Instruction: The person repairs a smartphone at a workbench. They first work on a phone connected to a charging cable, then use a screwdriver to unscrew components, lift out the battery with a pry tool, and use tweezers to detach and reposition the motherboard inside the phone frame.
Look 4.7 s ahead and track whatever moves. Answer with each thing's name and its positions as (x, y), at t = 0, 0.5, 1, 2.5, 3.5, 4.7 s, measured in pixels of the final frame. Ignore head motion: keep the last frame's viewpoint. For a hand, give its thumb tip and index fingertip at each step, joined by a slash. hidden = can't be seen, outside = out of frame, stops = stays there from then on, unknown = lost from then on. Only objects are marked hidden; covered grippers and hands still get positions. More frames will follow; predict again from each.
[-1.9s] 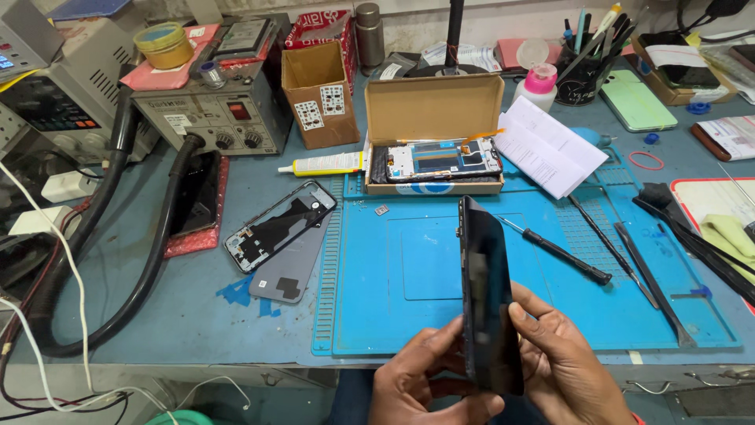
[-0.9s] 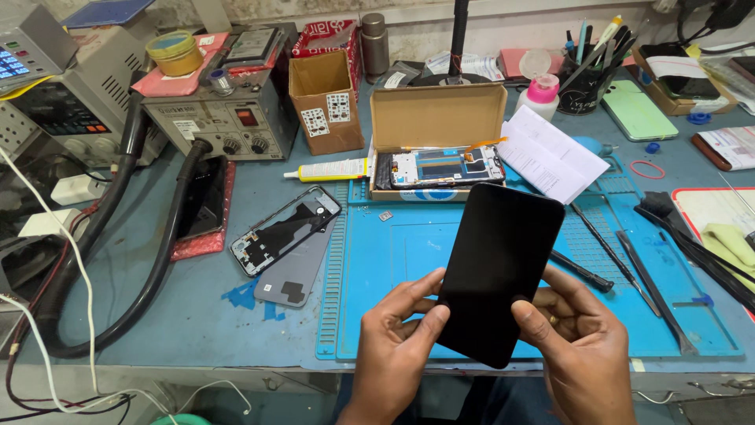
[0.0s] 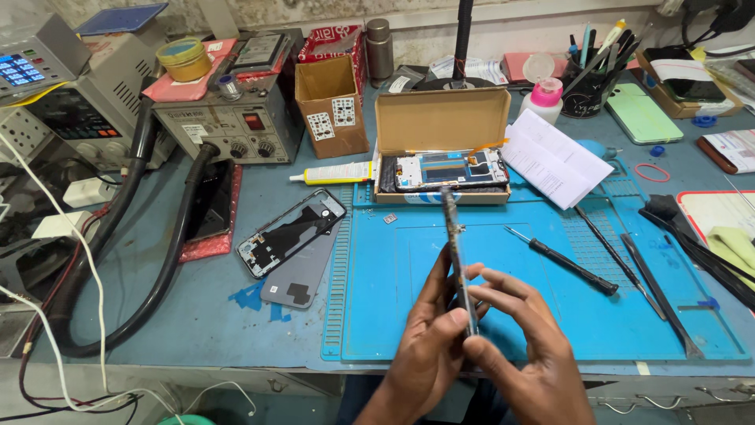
opened smartphone: (460, 266) (460, 279) (442, 290) (471, 310) stops
black tweezers: (701, 249) (701, 249) (701, 249) (656, 234) (550, 257) (611, 274)
copper-shielded phone motherboard: hidden (442, 225) (434, 234) (479, 252) (480, 257) (480, 259)
left hand: (457, 311)/(453, 253) (405, 288)/(453, 255) (382, 269)/(447, 249) (417, 276)/(489, 270) (415, 281)/(483, 271) (414, 281)/(489, 273)
right hand: (467, 342)/(475, 291) (456, 349)/(470, 292) (507, 325)/(510, 295) (653, 238)/(657, 232) (512, 278)/(512, 261) (581, 271)/(583, 258)

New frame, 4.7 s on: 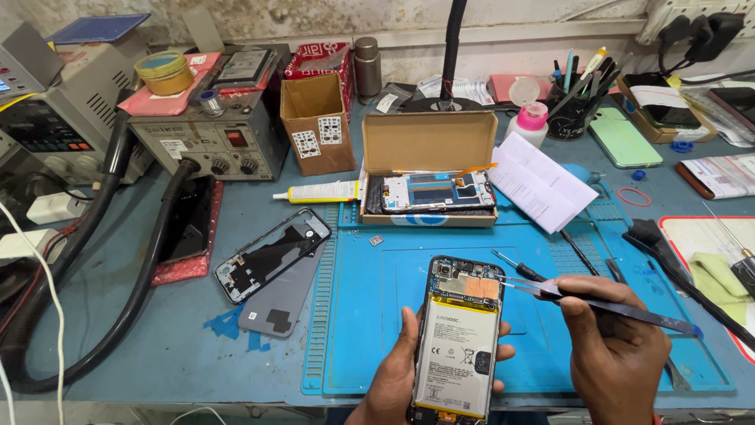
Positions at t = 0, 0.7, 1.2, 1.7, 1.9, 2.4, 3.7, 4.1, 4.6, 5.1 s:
black tweezers: (599, 303) (587, 312) (580, 306) (563, 299) (566, 299) (584, 302) (579, 299) (564, 295) (584, 298) (623, 313)
right hand: (568, 297)/(570, 283) (562, 302)/(561, 290) (561, 302)/(557, 290) (561, 297)/(547, 285) (560, 296)/(552, 284) (574, 301)/(571, 285) (563, 298)/(554, 289) (567, 296)/(562, 280) (586, 298)/(583, 285) (614, 303)/(610, 300)

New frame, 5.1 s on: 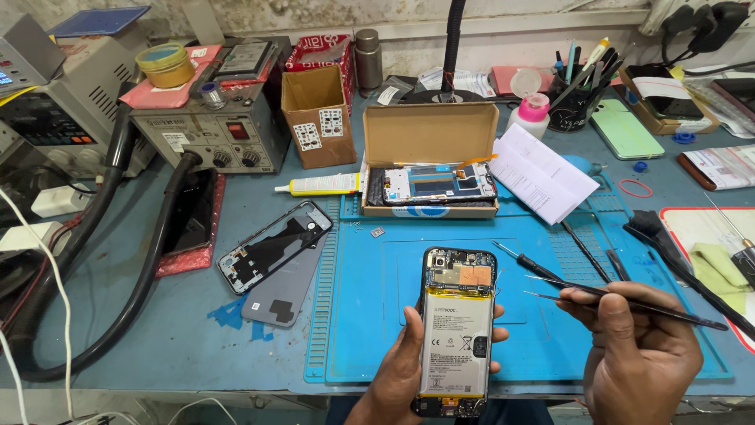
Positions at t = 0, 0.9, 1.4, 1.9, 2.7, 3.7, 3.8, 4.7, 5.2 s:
black tweezers: (623, 302) (589, 302) (583, 309) (586, 313) (588, 313) (571, 319) (580, 325) (548, 339) (548, 326)
copper-shielded phone motherboard: (461, 270) (462, 270) (462, 271) (462, 270) (466, 272) (444, 272) (444, 272) (440, 270) (437, 270)
right hand: (613, 293)/(610, 290) (584, 296)/(579, 285) (569, 302)/(569, 290) (572, 303)/(572, 293) (567, 299)/(572, 286) (564, 313)/(561, 301) (565, 315)/(564, 306) (523, 329)/(535, 315) (540, 321)/(543, 308)

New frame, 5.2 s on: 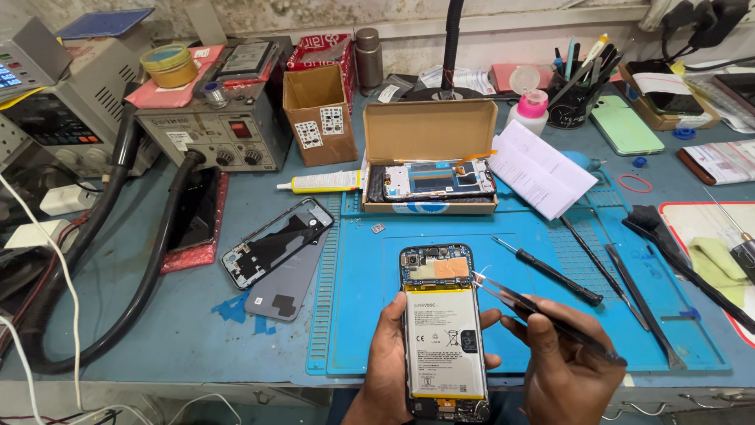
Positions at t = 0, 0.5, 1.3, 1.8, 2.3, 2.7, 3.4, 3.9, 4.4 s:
opened smartphone: (444, 332) (445, 334) (446, 338) (448, 339) (454, 341) (456, 344) (459, 344) (466, 344) (465, 345)
black tweezers: (547, 320) (550, 308) (544, 306) (536, 305) (600, 313) (553, 303) (541, 292) (507, 281) (490, 291)
copper-shielded phone motherboard: (436, 266) (439, 269) (440, 273) (441, 274) (447, 276) (454, 281) (460, 281) stops
left hand: (397, 292)/(467, 286) (405, 292)/(468, 280) (422, 304)/(455, 277) (421, 304)/(455, 276) (433, 306)/(464, 280) (443, 314)/(462, 280) (446, 316)/(461, 281) (458, 323)/(467, 284) (456, 325)/(465, 287)
right hand: (539, 315)/(542, 302) (550, 310)/(543, 295) (549, 309)/(541, 295) (549, 307)/(535, 295) (605, 302)/(578, 304) (503, 298)/(513, 287) (487, 310)/(492, 259) (487, 308)/(481, 262) (484, 317)/(474, 267)

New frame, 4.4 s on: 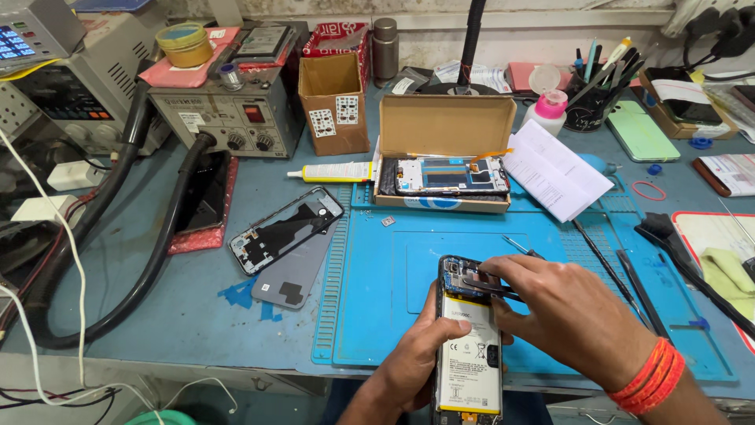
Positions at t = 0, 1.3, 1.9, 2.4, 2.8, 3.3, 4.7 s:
black tweezers: (498, 290) (500, 294) (498, 293) (499, 292) (499, 293) (500, 291) (529, 261)
copper-shielded phone motherboard: (471, 280) (469, 278) (463, 275) (461, 275) (459, 276) (458, 276) (471, 256)
left hand: (462, 322)/(471, 285) (457, 318)/(470, 284) (454, 318)/(472, 279) stops
right hand: (490, 315)/(482, 265) (501, 309)/(491, 271) (496, 307)/(483, 263) (496, 306)/(492, 275) (491, 306)/(483, 269) (492, 303)/(483, 265) (506, 260)/(507, 254)

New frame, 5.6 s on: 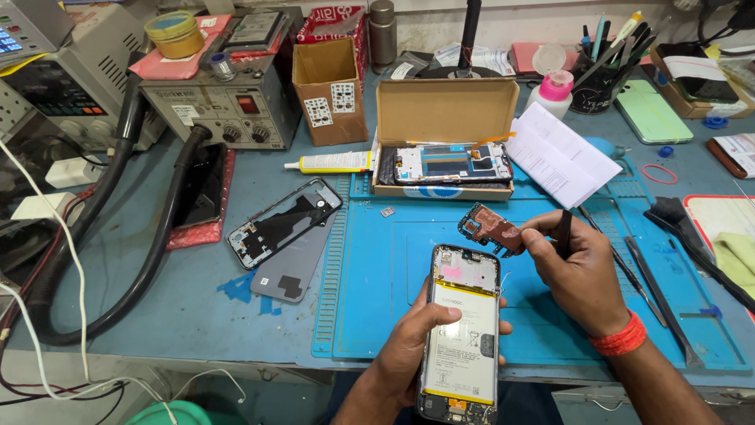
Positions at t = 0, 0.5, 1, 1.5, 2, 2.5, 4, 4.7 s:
black tweezers: (564, 234) (567, 229) (572, 226) (574, 228) (574, 227) (573, 227) (575, 227) (583, 227)
copper-shielded phone motherboard: (492, 229) (492, 230) (495, 229) (496, 228) (496, 228) (497, 227) (504, 216) (501, 220)
left hand: (453, 308)/(472, 269) (455, 309)/(474, 269) (455, 309)/(473, 269) (452, 307)/(474, 269) (453, 307)/(474, 269) (453, 307)/(474, 269) (449, 306)/(473, 269) (409, 271)/(474, 269)

